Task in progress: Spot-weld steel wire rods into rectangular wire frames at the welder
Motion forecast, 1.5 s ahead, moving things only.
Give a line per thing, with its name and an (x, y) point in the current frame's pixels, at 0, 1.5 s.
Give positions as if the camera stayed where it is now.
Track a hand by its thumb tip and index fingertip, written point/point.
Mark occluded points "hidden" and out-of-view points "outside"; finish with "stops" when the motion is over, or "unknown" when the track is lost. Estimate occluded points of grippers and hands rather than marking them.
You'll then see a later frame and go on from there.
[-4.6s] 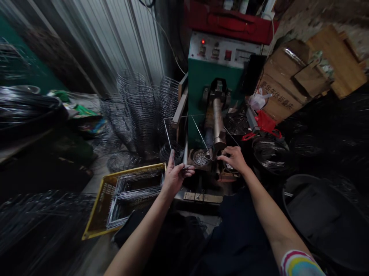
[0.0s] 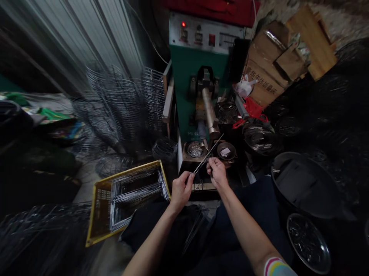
left hand: (193, 175)/(194, 180) (198, 165)/(198, 172)
right hand: (209, 158)/(210, 164) (213, 152)/(215, 158)

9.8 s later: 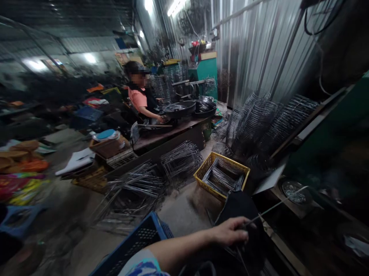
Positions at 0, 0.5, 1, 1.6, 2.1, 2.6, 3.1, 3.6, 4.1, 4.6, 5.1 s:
rectangular wire frame: (271, 219) (252, 222) (306, 258) (311, 255) (298, 248) (298, 248) (300, 241) (300, 239) (308, 246) (327, 266) (328, 263)
straight steel wire rod: hidden hidden (302, 245) (315, 249) outside outside outside (346, 274) (348, 275) (320, 257) (329, 259)
left hand: (250, 236)/(258, 227) (237, 252)/(245, 227) (244, 239)/(243, 215) (254, 240)/(245, 213) (247, 238)/(238, 212) (247, 239)/(238, 212) (249, 237)/(241, 209) (254, 237)/(246, 210) (256, 238)/(247, 212) (264, 247)/(256, 219) (266, 249)/(253, 217)

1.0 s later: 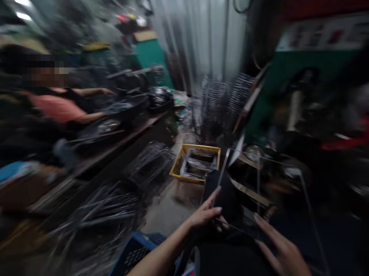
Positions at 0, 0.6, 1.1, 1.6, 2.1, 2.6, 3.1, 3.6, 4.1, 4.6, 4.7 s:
rectangular wire frame: (262, 199) (266, 195) (258, 195) (257, 195) (258, 190) (258, 188) (264, 190) (275, 197) (275, 196) (276, 193) (276, 192)
straight steel wire rod: (259, 192) (267, 190) (292, 201) (293, 203) (293, 201) (284, 196) (285, 196) (270, 194) (275, 193) stops
left hand: (221, 210)/(218, 191) (228, 206)/(220, 188) (223, 208)/(214, 190) (223, 208)/(214, 189) (224, 206)/(216, 186) (228, 204)/(220, 185) (230, 204)/(221, 186) (236, 208)/(228, 188) (237, 208)/(226, 188) stops
right hand: (260, 240)/(255, 218) (267, 242)/(263, 215) (287, 243)/(285, 215) (288, 244)/(285, 216) (289, 239)/(285, 215) (283, 235)/(279, 212) (280, 234)/(277, 211) (267, 241)/(264, 214) (273, 244)/(268, 216) stops

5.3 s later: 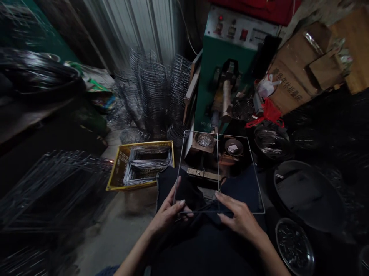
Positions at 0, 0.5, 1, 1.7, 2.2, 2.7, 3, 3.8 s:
rectangular wire frame: (219, 172) (218, 172) (220, 171) (220, 175) (221, 164) (216, 119) (215, 117) (214, 117)
straight steel wire rod: (219, 172) (218, 172) (219, 171) (219, 173) (220, 164) (215, 117) (214, 115) (212, 116)
left hand: (186, 200)/(178, 181) (185, 200)/(177, 182) (188, 202)/(179, 182) (187, 202)/(179, 181) (189, 186)/(183, 168) (196, 135)/(187, 125) (196, 131)/(186, 123) (193, 131)/(185, 124)
right hand: (222, 215)/(215, 194) (222, 213)/(215, 195) (223, 214)/(216, 193) (222, 214)/(215, 194) (221, 196)/(219, 178) (223, 139)/(223, 130) (222, 136)/(223, 127) (244, 125)/(244, 125)

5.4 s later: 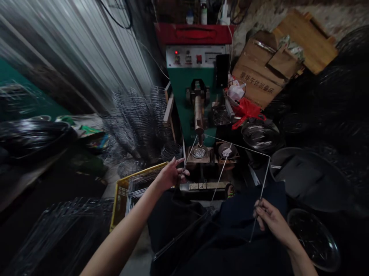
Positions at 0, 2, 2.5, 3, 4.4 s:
rectangular wire frame: (225, 175) hidden hidden hidden (197, 154)
right hand: (255, 208)/(254, 210) (298, 229)/(300, 228) (300, 228)/(302, 232) (300, 213)/(299, 216) (199, 153)/(201, 157)

